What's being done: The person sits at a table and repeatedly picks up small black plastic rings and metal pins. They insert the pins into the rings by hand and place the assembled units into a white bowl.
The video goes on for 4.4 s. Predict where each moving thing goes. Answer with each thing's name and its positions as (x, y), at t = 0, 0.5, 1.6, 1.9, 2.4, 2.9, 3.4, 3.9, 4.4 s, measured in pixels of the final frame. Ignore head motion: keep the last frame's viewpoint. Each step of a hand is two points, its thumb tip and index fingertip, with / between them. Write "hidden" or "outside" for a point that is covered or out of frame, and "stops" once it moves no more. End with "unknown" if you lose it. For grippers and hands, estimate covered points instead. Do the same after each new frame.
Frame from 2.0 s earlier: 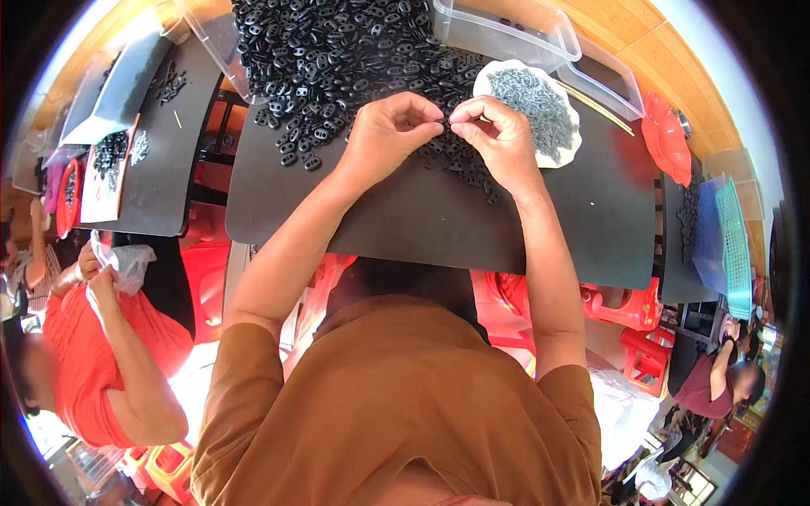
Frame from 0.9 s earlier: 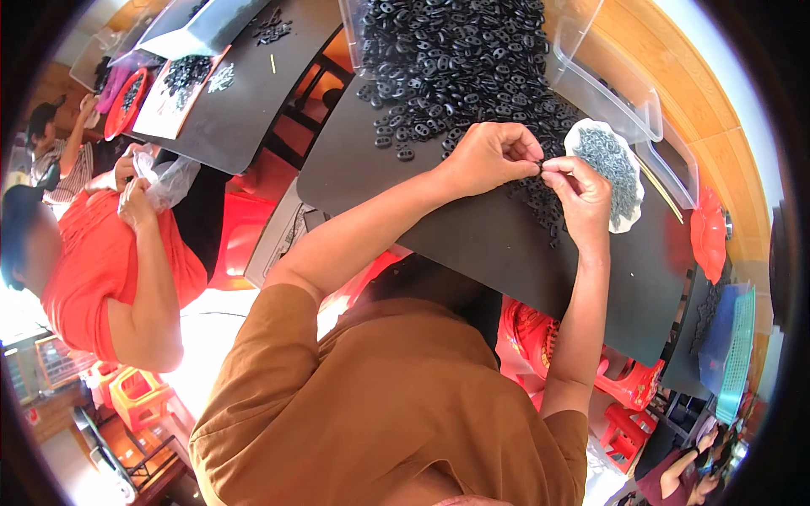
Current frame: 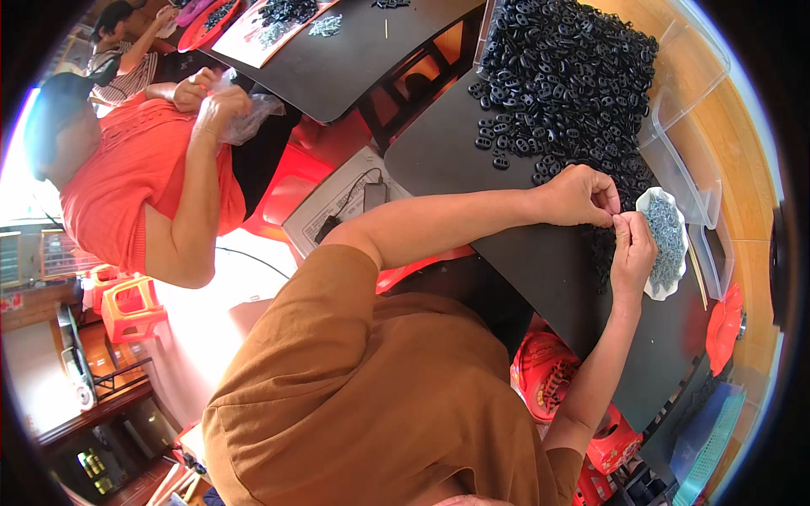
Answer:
small black plastic insert: (615, 219) (613, 213) (586, 231) (565, 224) (581, 213) (582, 212) (583, 211) (580, 212) hidden
black oval plastic ring: hidden hidden hidden hidden (544, 183) (580, 198) (582, 204) (581, 206) (572, 217)
left hand: (610, 225)/(611, 215) (607, 215)/(610, 205) (549, 218)/(561, 210) (515, 167)/(519, 160) (538, 186)/(544, 179) (574, 198)/(580, 192) (575, 201)/(582, 196) (575, 206)/(582, 200) (565, 213)/(571, 210)
right hand: (621, 215)/(622, 223) (621, 217)/(620, 218) (589, 234)/(593, 235) (567, 227)/(574, 226) (584, 219)/(588, 218) (580, 219)/(584, 213) (578, 219)/(590, 209) (575, 218)/(588, 210) (569, 222)/(582, 216)

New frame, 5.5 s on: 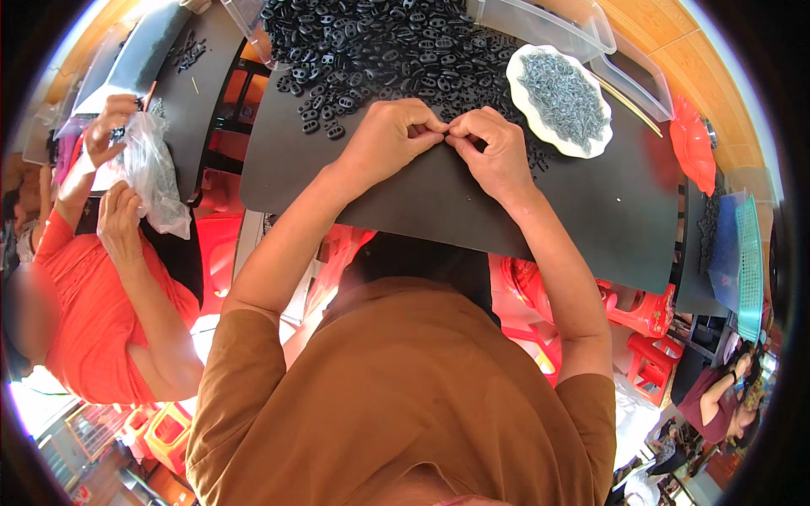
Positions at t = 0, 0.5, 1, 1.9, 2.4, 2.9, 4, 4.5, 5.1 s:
black oval plastic ring: (445, 133) (447, 131) (575, 73) hidden hidden hidden hidden hidden hidden
small black plastic insert: hidden hidden hidden (451, 123) (443, 119) hidden hidden (467, 99) (471, 100)
left hand: (437, 135)/(441, 128) (435, 132)/(439, 123) (434, 134)/(442, 126) (412, 116)/(416, 98) (394, 120)/(394, 104) (423, 105)/(425, 90) (551, 89)/(550, 90) (457, 97)/(460, 91) (463, 101)/(465, 94)
right hand: (454, 137)/(457, 135) (457, 136)/(463, 130) (579, 77)/(576, 68) (462, 131)/(462, 118) (457, 134)/(452, 126) (455, 128)/(453, 123) (431, 159)/(412, 136) (476, 102)/(475, 97) (473, 106)/(473, 99)

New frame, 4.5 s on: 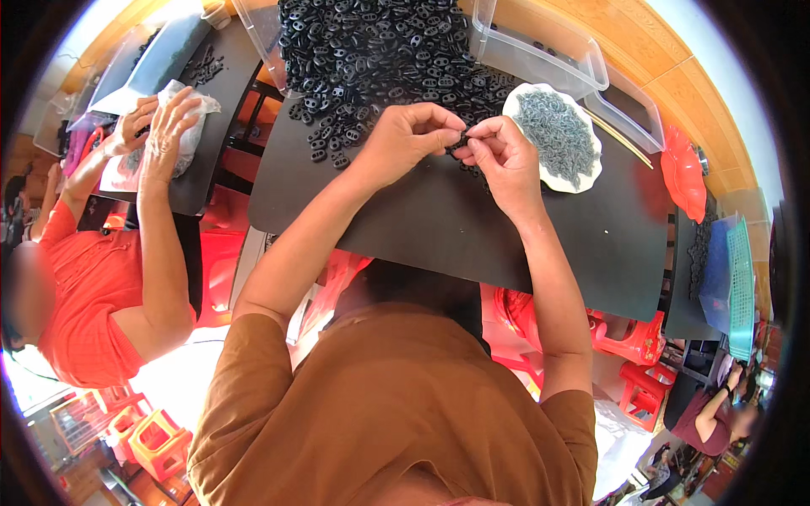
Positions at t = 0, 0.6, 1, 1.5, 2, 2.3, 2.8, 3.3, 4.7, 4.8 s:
left hand: (455, 135)/(458, 129) (461, 139)/(463, 132) (457, 138)/(460, 131) (456, 144)/(458, 140) (456, 150)/(458, 145) (455, 154)/(459, 146) (458, 146)/(464, 137) (459, 146)/(466, 134) (460, 137)/(461, 137) (447, 133)/(450, 127)
right hand: (472, 139)/(472, 135) (469, 143)/(469, 137) (476, 139)/(473, 136) (472, 145)/(471, 141) (471, 153)/(475, 146) (468, 158)/(476, 154) (472, 146)/(473, 143) (472, 145)/(476, 144) (469, 141)/(470, 136) (466, 147)/(466, 141)

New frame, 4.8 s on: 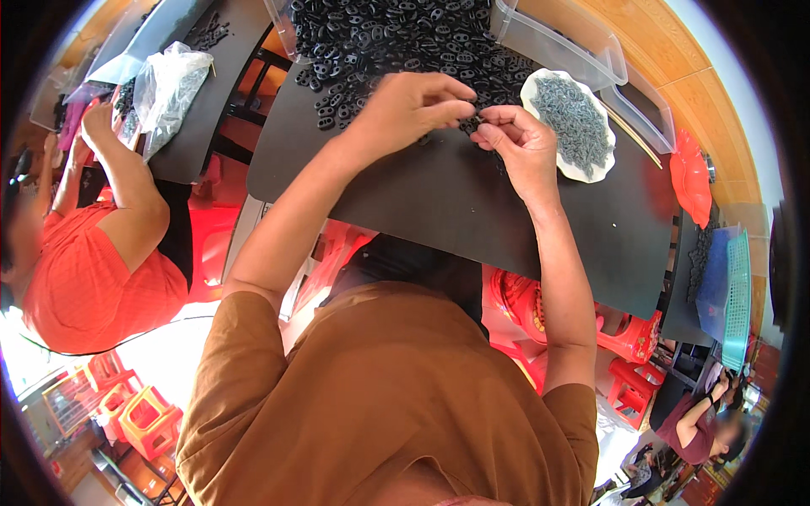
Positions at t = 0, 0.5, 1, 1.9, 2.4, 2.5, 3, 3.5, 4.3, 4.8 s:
small black plastic insert: (480, 120) (467, 130) (465, 132) (475, 125) (479, 122) (475, 123) (472, 127) (469, 128) hidden hidden
black oval plastic ring: hidden (418, 117) (422, 126) (463, 117) (466, 117) (465, 115) (467, 119) (466, 120) (464, 138) (465, 141)
left hand: (463, 108)/(466, 103) (411, 122)/(414, 107) (423, 129)/(429, 117) (460, 120)/(466, 109) (458, 121)/(462, 105) (456, 118)/(461, 102) (458, 125)/(464, 110) (454, 123)/(459, 112) (456, 139)/(461, 126) (456, 141)/(460, 133)
right hand: (482, 125)/(482, 119) (469, 136)/(471, 132) (466, 138)/(469, 135) (477, 129)/(481, 126) (480, 127)/(483, 125) (476, 131)/(480, 127) (469, 134)/(478, 129) (467, 136)/(480, 133) (464, 145)/(472, 136) (469, 147)/(475, 141)

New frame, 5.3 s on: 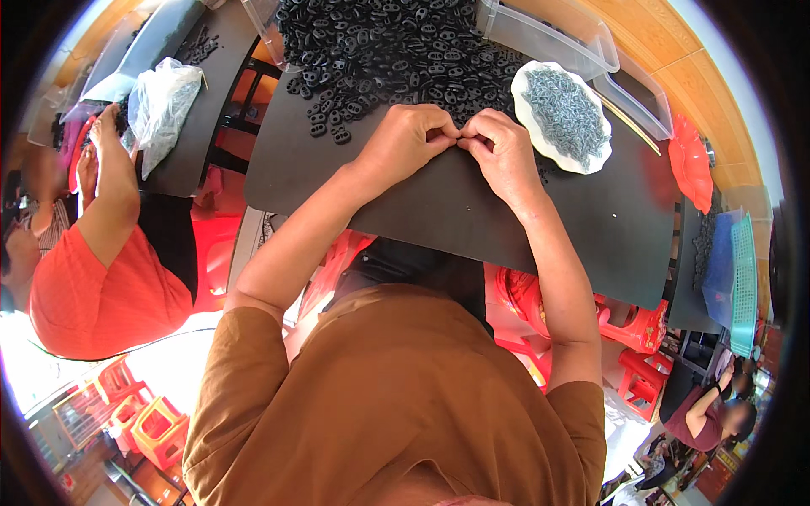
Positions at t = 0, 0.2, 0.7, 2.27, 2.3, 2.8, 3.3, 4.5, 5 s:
small black plastic insert: hidden hidden hidden hidden hidden (497, 107) (588, 92) (501, 108) (498, 113)
left hand: (449, 138)/(451, 134) (448, 139)/(449, 135) (447, 140)/(450, 135) (425, 155)/(427, 146) (426, 153)/(428, 144) (482, 107)/(491, 102) (521, 88)/(523, 89) (489, 110)/(494, 107) (489, 116)/(492, 110)
right hand: (463, 142)/(469, 137) (464, 143)/(468, 138) (463, 145)/(467, 136) (452, 137)/(457, 134) (452, 139)/(456, 134) (495, 110)/(492, 109) (589, 95)/(596, 90) (503, 116)/(501, 106) (501, 119)/(503, 110)

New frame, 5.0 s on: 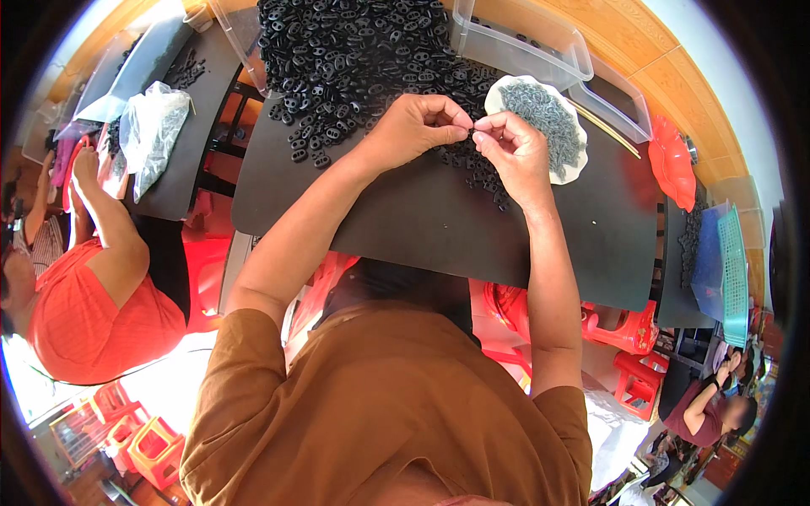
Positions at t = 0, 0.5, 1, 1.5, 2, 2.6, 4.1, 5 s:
small black plastic insert: (472, 130) (471, 130) (467, 131) (476, 121) (475, 124) (418, 167) (424, 157) (432, 155)
black oval plastic ring: hidden hidden hidden hidden hidden (324, 158) (421, 148) (422, 140)
left hand: (463, 134)/(466, 128) (463, 133)/(464, 127) (462, 136)/(465, 124) (466, 114)/(468, 113) (468, 123)/(468, 125) (318, 160)/(316, 152) (417, 147)/(417, 140) (414, 144)/(417, 132)
right hand: (476, 136)/(477, 127) (474, 137)/(475, 129) (469, 139)/(471, 134) (478, 125)/(479, 122) (476, 127)/(479, 126) (421, 174)/(422, 168) (425, 163)/(426, 157) (433, 163)/(437, 159)

